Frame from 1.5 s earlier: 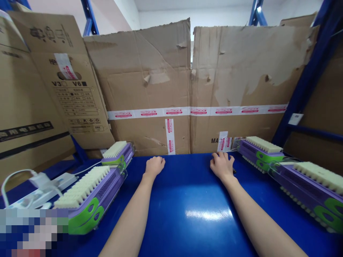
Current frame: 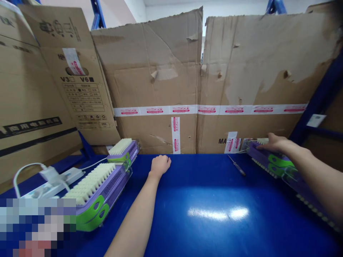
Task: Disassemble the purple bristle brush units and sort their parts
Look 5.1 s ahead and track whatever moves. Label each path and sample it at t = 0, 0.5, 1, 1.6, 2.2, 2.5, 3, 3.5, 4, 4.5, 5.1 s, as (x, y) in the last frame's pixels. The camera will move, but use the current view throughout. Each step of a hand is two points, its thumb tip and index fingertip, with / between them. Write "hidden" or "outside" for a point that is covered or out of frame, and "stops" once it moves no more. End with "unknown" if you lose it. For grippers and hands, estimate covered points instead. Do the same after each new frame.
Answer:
purple bristle brush body: (266, 151) (263, 145) (207, 160) (197, 165) (200, 162) (199, 163) (199, 165) (199, 166) (193, 165) (189, 164) (188, 163)
green plastic clip: (280, 161) (278, 155) (219, 170) (210, 176) (211, 170) (211, 169) (212, 173) (212, 173) (205, 175) (198, 174) (196, 174)
clear plastic end cap: (245, 146) (243, 142) (192, 153) (184, 159) (185, 162) (183, 163) (184, 164) (184, 165) (178, 161) (173, 160) hidden
small white and green brush insert: hidden hidden hidden (185, 156) (184, 161) (184, 164) (184, 164) (184, 165) hidden hidden hidden
left hand: (169, 158)/(166, 163) (169, 157)/(166, 163) (175, 157)/(172, 160) (178, 156)/(175, 154) (193, 169)/(185, 162) (193, 171)/(184, 154) (192, 176)/(187, 157) (194, 175)/(187, 157) (188, 170)/(181, 154) (181, 161)/(176, 153) (184, 165)/(179, 151)
right hand: (255, 145)/(266, 138) (252, 139)/(260, 132) (200, 158)/(202, 144) (203, 151)/(203, 146) (218, 152)/(214, 151) (211, 150)/(210, 149) (210, 151)/(208, 151) (211, 152)/(209, 151) (198, 157)/(200, 152) (196, 174)/(194, 154) (193, 173)/(194, 154)

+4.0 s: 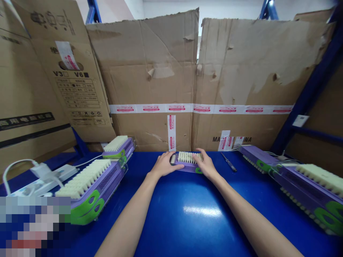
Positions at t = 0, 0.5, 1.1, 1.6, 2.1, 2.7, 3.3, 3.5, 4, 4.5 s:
purple bristle brush body: (187, 161) (183, 161) (183, 160) (182, 161) (182, 159) (181, 161) (180, 164) (178, 162) stops
green plastic clip: (198, 171) (193, 170) (190, 170) (190, 170) (189, 168) (188, 171) (197, 171) (203, 161) (201, 161) (200, 160)
left hand: (183, 166)/(177, 152) (176, 158)/(171, 151) (179, 162)/(174, 148) (179, 161)/(174, 149) (180, 164)/(174, 149) (181, 170)/(174, 155) (178, 170)/(173, 160) (177, 167)/(170, 156) (177, 166)/(169, 154) (176, 165)/(169, 154)
right hand: (193, 154)/(194, 150) (190, 171)/(189, 151) (188, 170)/(189, 151) (189, 171)/(188, 151) (188, 169)/(190, 150) (187, 172)/(188, 152) (198, 173)/(190, 156) (205, 159)/(201, 151) (197, 164)/(199, 152) (197, 164)/(199, 151)

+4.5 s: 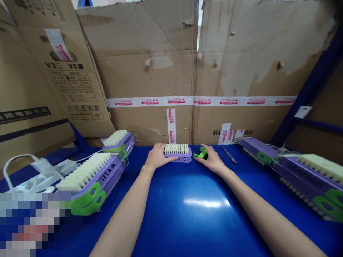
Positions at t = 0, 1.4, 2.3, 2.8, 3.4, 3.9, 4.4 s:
purple bristle brush body: (178, 153) (181, 152) (185, 154) (188, 154) (191, 150) (193, 146) (193, 147)
green plastic clip: (200, 153) (205, 153) (218, 151) stops
clear plastic end cap: hidden hidden (170, 152) (170, 154) (162, 147) (166, 151) (169, 160)
small white and green brush insert: hidden hidden hidden (171, 154) (173, 149) (177, 142) (176, 143)
left hand: (177, 158)/(169, 147) (178, 157)/(171, 143) (179, 162)/(174, 145) (174, 162)/(176, 149) (160, 141)/(165, 142) (172, 153)/(167, 144) (176, 145)/(174, 141)
right hand: (197, 157)/(199, 144) (206, 155)/(204, 146) (190, 162)/(192, 144) (190, 163)/(195, 143) (196, 151)/(193, 144) (201, 145)/(196, 143) (200, 147)/(197, 141)

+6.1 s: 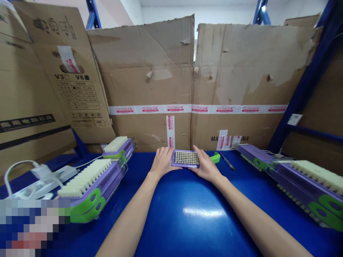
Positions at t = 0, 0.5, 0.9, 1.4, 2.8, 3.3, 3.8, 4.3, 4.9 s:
purple bristle brush body: (186, 158) (187, 157) (188, 158) (188, 157) (188, 157) (189, 157) (189, 157) (190, 156) (192, 153)
left hand: (182, 168)/(174, 149) (177, 163)/(172, 150) (178, 166)/(171, 156) (177, 164)/(172, 152) (172, 159)/(178, 149) (173, 161)/(179, 149) (173, 161)/(180, 151) (175, 162)/(181, 152) (176, 162)/(182, 150)
right hand: (190, 166)/(193, 145) (193, 164)/(194, 146) (195, 165)/(194, 146) (196, 162)/(195, 145) (202, 162)/(188, 152) (203, 161)/(191, 150) (203, 159)/(192, 149) (204, 158)/(194, 148) (202, 156)/(206, 140)

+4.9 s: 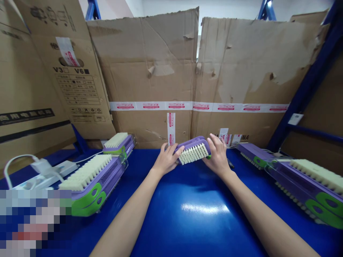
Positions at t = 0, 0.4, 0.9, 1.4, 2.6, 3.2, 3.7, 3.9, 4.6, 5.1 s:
small white and green brush insert: hidden (185, 155) (180, 160) (177, 149) (177, 156) (180, 154) (175, 156) (177, 157) (180, 158) (179, 153)
dark slim screwdriver: (230, 163) (230, 163) (230, 163) (230, 163) (230, 163) (230, 163) (230, 163) (230, 159) (230, 149) (194, 154)
left hand: (177, 159)/(182, 147) (197, 161)/(190, 147) (182, 144)/(184, 152) (184, 149)/(180, 142) (188, 166)/(176, 152) (191, 165)/(179, 151) (184, 167)/(174, 152) (185, 165)/(175, 152) (188, 169)/(181, 150) (182, 156)/(177, 146)
right hand: (203, 153)/(207, 138) (202, 147)/(213, 136) (202, 145)/(201, 148) (206, 144)/(200, 149) (202, 148)/(199, 150) (203, 148)/(200, 149) (202, 147)/(199, 150) (210, 146)/(209, 142) (226, 150)/(226, 146) (196, 156)/(191, 150)

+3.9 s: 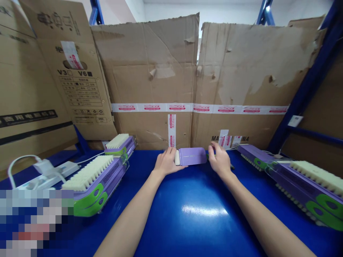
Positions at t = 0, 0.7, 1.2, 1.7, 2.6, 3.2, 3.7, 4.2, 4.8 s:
small white and green brush insert: (177, 158) (181, 159) (180, 154) (181, 155) (182, 155) (180, 155) (173, 150) (156, 153) hidden
dark slim screwdriver: (229, 159) (230, 150) (195, 155) (193, 158) (187, 159) (185, 158) (187, 152) (230, 146) hidden
left hand: (186, 166)/(176, 153) (189, 170)/(182, 151) (182, 157)/(178, 147) (185, 159)/(181, 149) (186, 158)/(185, 154) (184, 158)/(181, 155) (177, 149)/(173, 147) (158, 151)/(156, 153) (164, 153)/(160, 150)
right hand: (211, 147)/(209, 143) (226, 152)/(227, 147) (197, 157)/(191, 151) (195, 160)/(189, 154) (192, 164)/(190, 157) (190, 167)/(186, 156) (191, 162)/(189, 152) (226, 150)/(230, 144) (228, 157)/(230, 157)

